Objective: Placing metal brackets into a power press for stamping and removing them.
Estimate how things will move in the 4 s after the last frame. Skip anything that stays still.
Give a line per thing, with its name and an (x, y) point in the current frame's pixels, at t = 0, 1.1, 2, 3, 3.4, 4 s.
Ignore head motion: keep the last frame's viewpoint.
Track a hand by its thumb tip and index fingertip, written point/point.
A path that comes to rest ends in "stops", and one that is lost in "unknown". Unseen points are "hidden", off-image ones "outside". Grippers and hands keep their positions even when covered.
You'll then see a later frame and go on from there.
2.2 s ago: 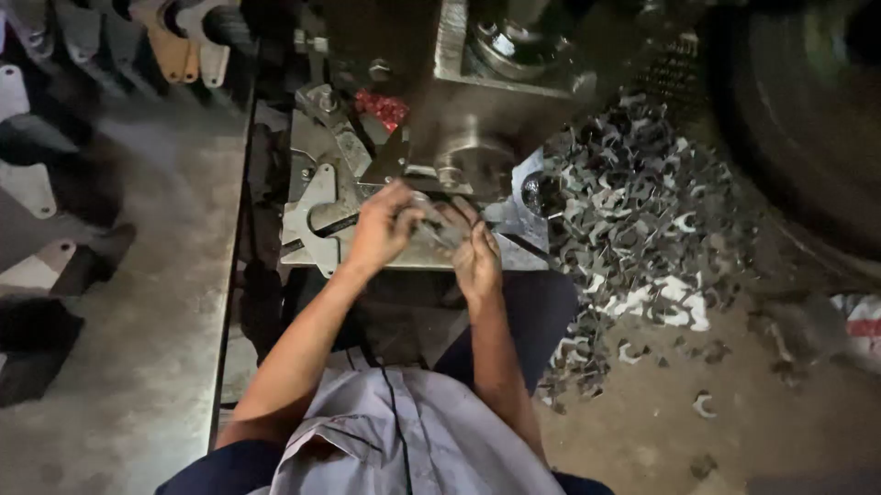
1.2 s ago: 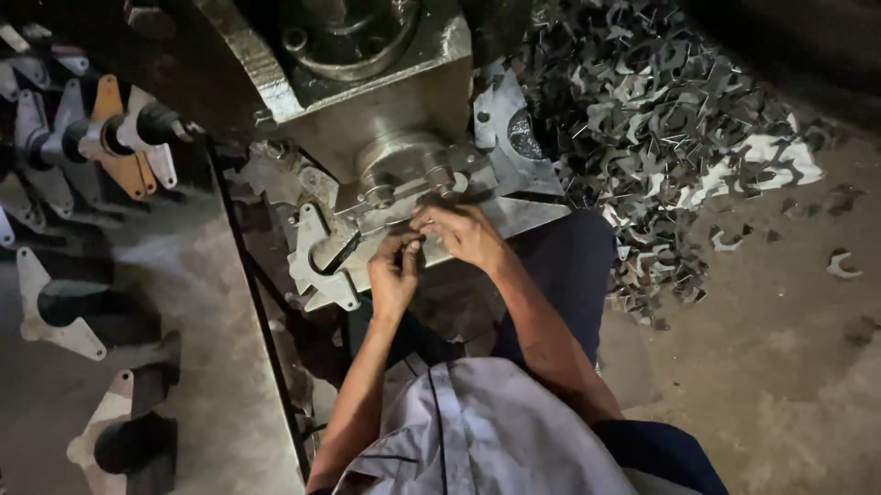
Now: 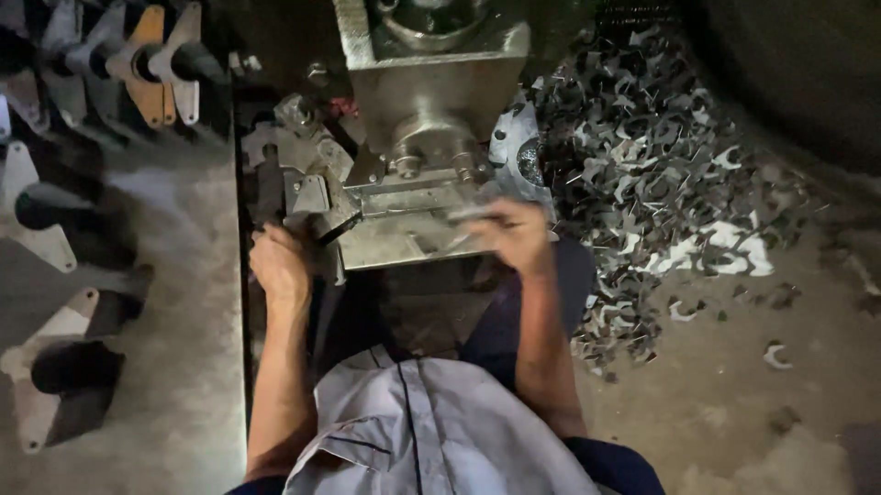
gray notched metal bracket: (301, 224) (380, 213) (391, 219) (425, 207) (440, 200) (443, 192)
left hand: (268, 223)/(273, 238) (370, 221)/(362, 242) (362, 265)/(353, 243) (403, 237)/(410, 216) (420, 255)/(425, 242) (425, 244)/(425, 235)
right hand: (479, 222)/(472, 214) (395, 240)/(394, 259) (411, 223)/(390, 250) (420, 248)/(419, 246) (438, 215)/(434, 209) (441, 211)/(434, 206)

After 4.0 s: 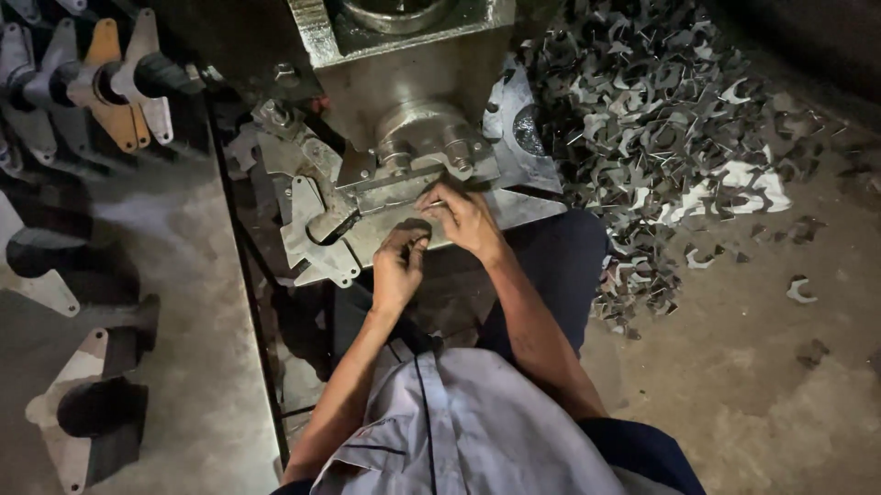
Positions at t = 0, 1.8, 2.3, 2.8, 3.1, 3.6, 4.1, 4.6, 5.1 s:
gray notched metal bracket: (299, 238) (309, 240) (311, 243) (310, 242) (308, 242) (344, 234) (373, 202) (373, 184) (370, 187)
left hand: (422, 241)/(422, 232) (301, 260)/(294, 259) (301, 260)/(275, 257) (299, 266)/(284, 267) (293, 269)/(271, 266) (322, 233)/(307, 223) (355, 204)/(345, 197) (359, 221)/(349, 209) (362, 222)/(353, 210)

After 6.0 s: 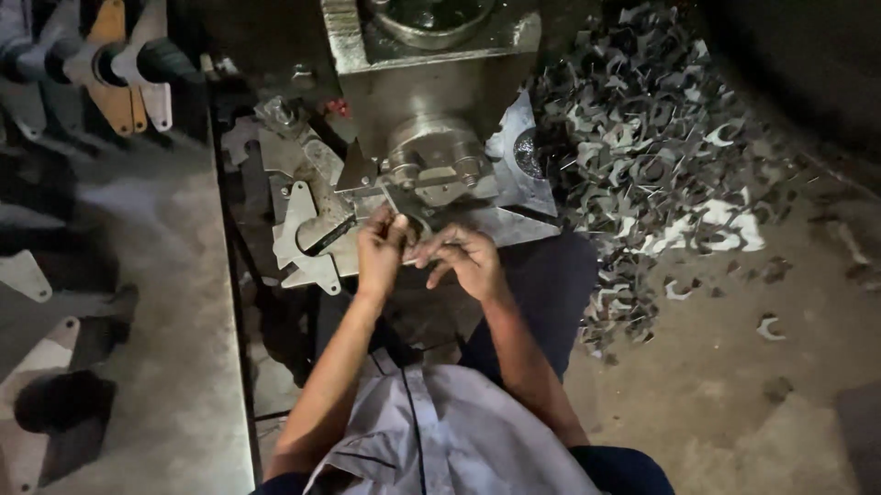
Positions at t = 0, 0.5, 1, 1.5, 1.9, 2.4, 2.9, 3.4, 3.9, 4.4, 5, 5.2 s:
gray notched metal bracket: (412, 220) (459, 192) (455, 198) (445, 203) (545, 208) hidden hidden hidden hidden hidden hidden hidden
gray notched metal bracket: (289, 241) (289, 241) (319, 226) (306, 245) (308, 243) (397, 209) (396, 204) (391, 213) (428, 215) (419, 222) (448, 208) (445, 206)
gray notched metal bracket: hidden hidden hidden hidden hidden (283, 255) (283, 255) (283, 255) (283, 255) (283, 255) (307, 237) (303, 236)
left hand: (404, 216)/(407, 198) (389, 230)/(391, 224) (314, 232)/(292, 217) (306, 245)/(285, 269) (302, 240)/(293, 249) (392, 200)/(394, 221) (394, 233)/(390, 241) (397, 250)/(389, 241) (407, 222)/(410, 206) (403, 223)/(400, 206) (298, 239)/(257, 223) (301, 243)/(287, 253)
right hand: (444, 247)/(434, 248) (461, 218)/(443, 206) (454, 222)/(441, 215) (462, 208)/(480, 186) (556, 199)/(553, 219) (427, 236)/(416, 246) (421, 226)/(416, 244) (418, 225)/(410, 244) (465, 214)/(447, 207) (443, 252)/(434, 257) (449, 232)/(429, 222) (447, 235)/(427, 224)

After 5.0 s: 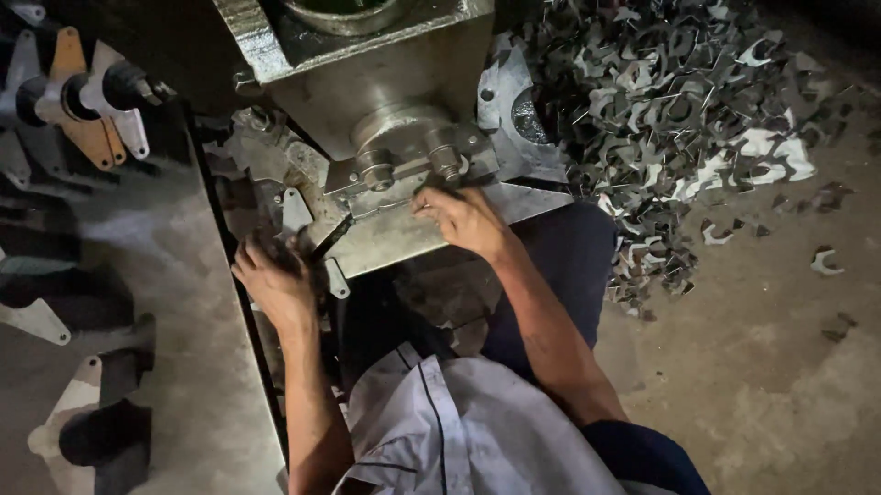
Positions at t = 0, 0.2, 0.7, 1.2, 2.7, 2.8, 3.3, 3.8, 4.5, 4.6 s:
gray notched metal bracket: (435, 187) (433, 185) (430, 185) (484, 183) hidden hidden hidden hidden hidden hidden
gray notched metal bracket: (296, 241) (294, 240) (298, 240) (266, 259) (326, 218) (328, 218) (368, 225) (366, 194) (404, 189) (403, 186)
left hand: (292, 244)/(248, 235) (297, 246)/(286, 259) (298, 247)/(284, 272) (275, 257)/(266, 264) (355, 243)/(351, 242) (358, 247)/(350, 242) (365, 218)/(363, 198) (368, 223)/(365, 210) (386, 231)/(385, 226) (386, 233)/(385, 228)
right hand: (440, 212)/(417, 205) (439, 214)/(416, 207) (429, 202)/(452, 171) (493, 186)/(493, 165) (377, 214)/(378, 227) (387, 203)/(377, 218) (426, 197)/(398, 190) (401, 224)/(390, 225) (422, 206)/(404, 202) (424, 207)/(404, 201)

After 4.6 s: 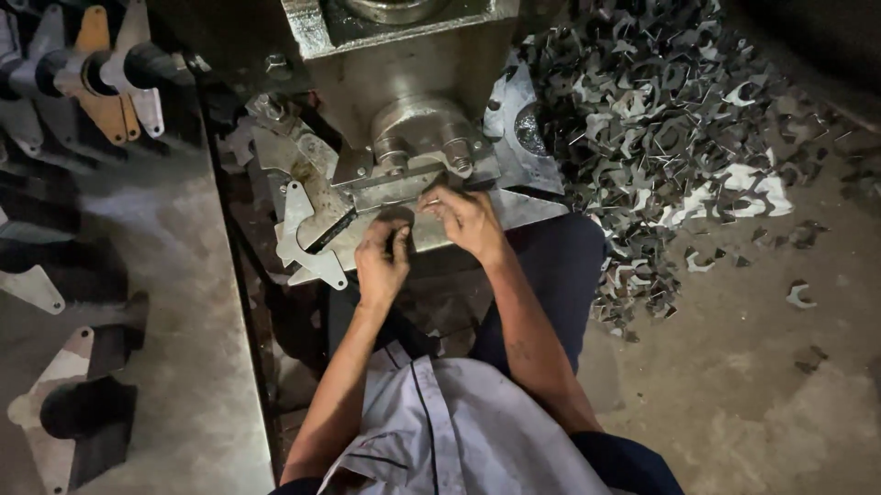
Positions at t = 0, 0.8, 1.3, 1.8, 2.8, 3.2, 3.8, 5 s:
gray notched metal bracket: (435, 180) (431, 183) (486, 198) hidden hidden hidden hidden hidden
gray notched metal bracket: (290, 239) (294, 244) (273, 236) (376, 235) (362, 214) (383, 209) (395, 216) (409, 202)
left hand: (402, 231)/(402, 226) (304, 247)/(283, 268) (276, 253)/(254, 253) (373, 236)/(364, 238) (351, 251)/(345, 252) (358, 258)/(351, 251) (366, 238)/(366, 217) (390, 234)/(391, 229)
right hand: (444, 206)/(425, 198) (431, 197)/(450, 180) (489, 201)/(494, 199) (413, 247)/(402, 265) (390, 217)/(388, 243) (420, 203)/(391, 224) (452, 203)/(441, 221) (417, 218)/(399, 213)

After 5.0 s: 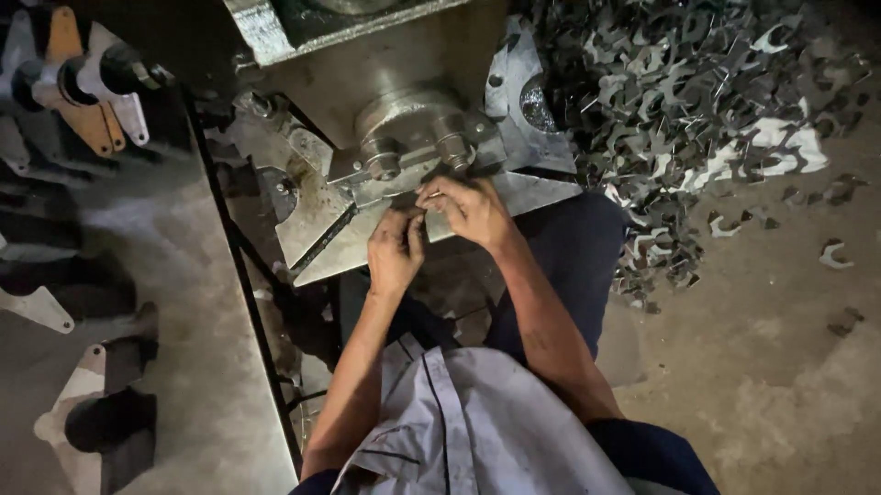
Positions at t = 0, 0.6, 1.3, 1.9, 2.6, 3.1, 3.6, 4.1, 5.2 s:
gray notched metal bracket: (435, 183) (443, 180) (450, 196) hidden hidden hidden hidden hidden hidden
left hand: (416, 218)/(417, 212) (421, 217)/(421, 212) (421, 219)/(415, 219) (417, 218)/(413, 214) (430, 240)/(425, 228) (423, 226)/(411, 200) (434, 261)/(430, 239) (322, 300)/(313, 284) (343, 307)/(337, 300)
right hand: (444, 199)/(426, 195) (446, 198)/(428, 191) (465, 196)/(467, 187) (492, 173)/(480, 179) (455, 216)/(457, 233) (441, 212)/(448, 207) (451, 216)/(457, 216) (470, 215)/(477, 218) (409, 268)/(420, 264)

